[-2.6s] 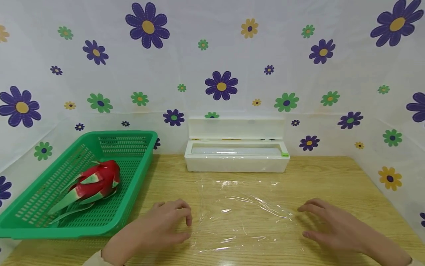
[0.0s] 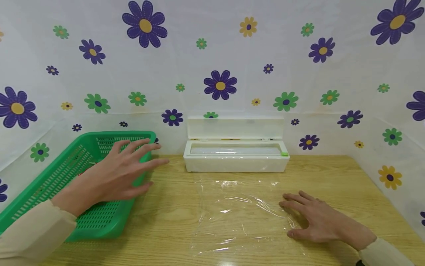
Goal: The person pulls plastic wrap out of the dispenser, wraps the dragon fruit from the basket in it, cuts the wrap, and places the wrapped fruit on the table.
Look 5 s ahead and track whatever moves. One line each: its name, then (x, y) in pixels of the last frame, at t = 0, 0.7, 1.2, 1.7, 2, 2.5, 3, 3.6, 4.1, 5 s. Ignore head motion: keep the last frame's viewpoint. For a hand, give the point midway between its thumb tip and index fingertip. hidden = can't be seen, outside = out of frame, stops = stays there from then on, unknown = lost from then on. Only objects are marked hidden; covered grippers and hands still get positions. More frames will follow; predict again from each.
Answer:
red dragon fruit with green tips: (93, 186) (93, 186) (93, 186) (93, 186) (93, 186) (95, 183) (97, 182) (101, 180) (100, 180) (101, 163)
left hand: (157, 169) (146, 162) (134, 158) (118, 159) (117, 168) (115, 179) (111, 171) (119, 172) (116, 172) (116, 161)

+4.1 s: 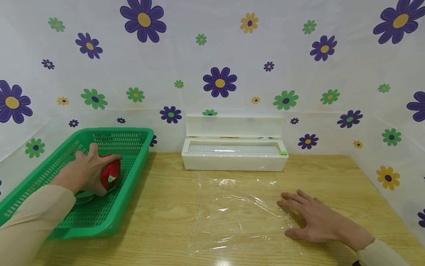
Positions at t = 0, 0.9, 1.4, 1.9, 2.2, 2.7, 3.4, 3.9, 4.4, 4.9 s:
red dragon fruit with green tips: (97, 177) (97, 160) (90, 161) (96, 155) (100, 153) (102, 148) (116, 147) (129, 147) (139, 149) (151, 148)
left hand: (113, 170) (113, 159) (106, 160) (107, 152) (109, 151) (111, 148) (123, 148) (133, 149) (141, 153) (151, 154)

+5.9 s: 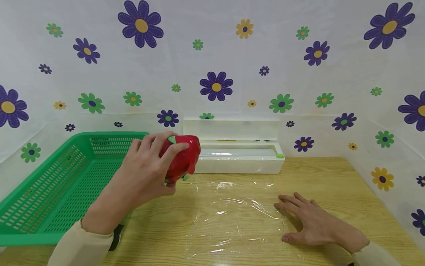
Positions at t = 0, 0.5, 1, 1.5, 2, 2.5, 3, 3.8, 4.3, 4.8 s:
red dragon fruit with green tips: (176, 159) (188, 164) (206, 168) (229, 178) (239, 183) (242, 188) (243, 192) (240, 184) stops
clear plastic wrap sheet: (238, 217) (238, 217) (238, 217) (238, 217) (238, 217) (238, 217) (238, 217) (238, 217) (241, 205) (241, 196)
left hand: (175, 164) (186, 168) (204, 171) (227, 181) (237, 184) (240, 186) (243, 190) (203, 228) (196, 221) (198, 201)

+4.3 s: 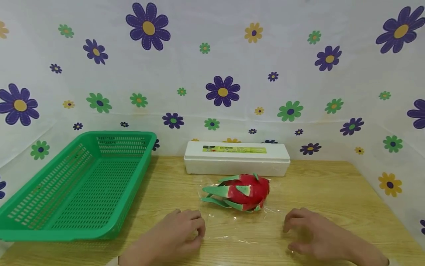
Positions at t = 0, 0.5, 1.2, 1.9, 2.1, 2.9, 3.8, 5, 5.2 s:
red dragon fruit with green tips: (244, 193) (244, 193) (242, 192) (244, 197) (244, 197) (241, 191) (238, 181) stops
clear plastic wrap sheet: (243, 214) (243, 205) (246, 199) (247, 202) (247, 199) (244, 190) (237, 177) (244, 180) (244, 181)
left hand: (195, 229) (199, 208) (194, 204) (191, 205) (189, 199) (189, 171) (191, 154) (217, 182) (214, 182)
right hand: (274, 235) (274, 238) (288, 209) (292, 211) (291, 206) (286, 182) (260, 154) (268, 154) (269, 155)

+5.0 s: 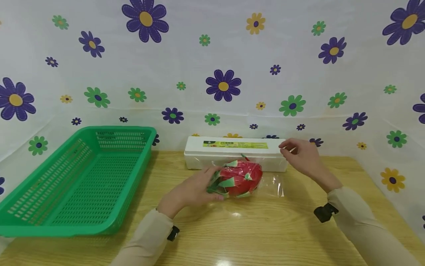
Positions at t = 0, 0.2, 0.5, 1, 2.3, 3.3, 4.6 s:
red dragon fruit with green tips: (238, 178) (237, 178) (238, 179) (237, 178) (236, 182) (235, 179) (235, 186)
clear plastic wrap sheet: (245, 177) (245, 177) (245, 177) (244, 178) (241, 183) (237, 180) (240, 187)
left hand: (217, 179) (215, 178) (214, 177) (214, 177) (209, 183) (214, 179) (212, 178)
right hand: (269, 150) (270, 151) (271, 149) (271, 129) (262, 161) (240, 175) (251, 176)

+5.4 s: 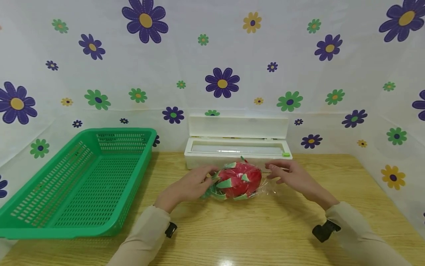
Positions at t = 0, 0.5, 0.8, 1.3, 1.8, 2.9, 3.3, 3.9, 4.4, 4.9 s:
clear plastic wrap sheet: (243, 180) (244, 179) (244, 180) (245, 181) (257, 182) stops
left hand: (210, 172) (211, 174) (212, 175) (211, 173) (255, 147) (277, 156) (273, 155) stops
right hand: (258, 163) (277, 158) (274, 151) stops

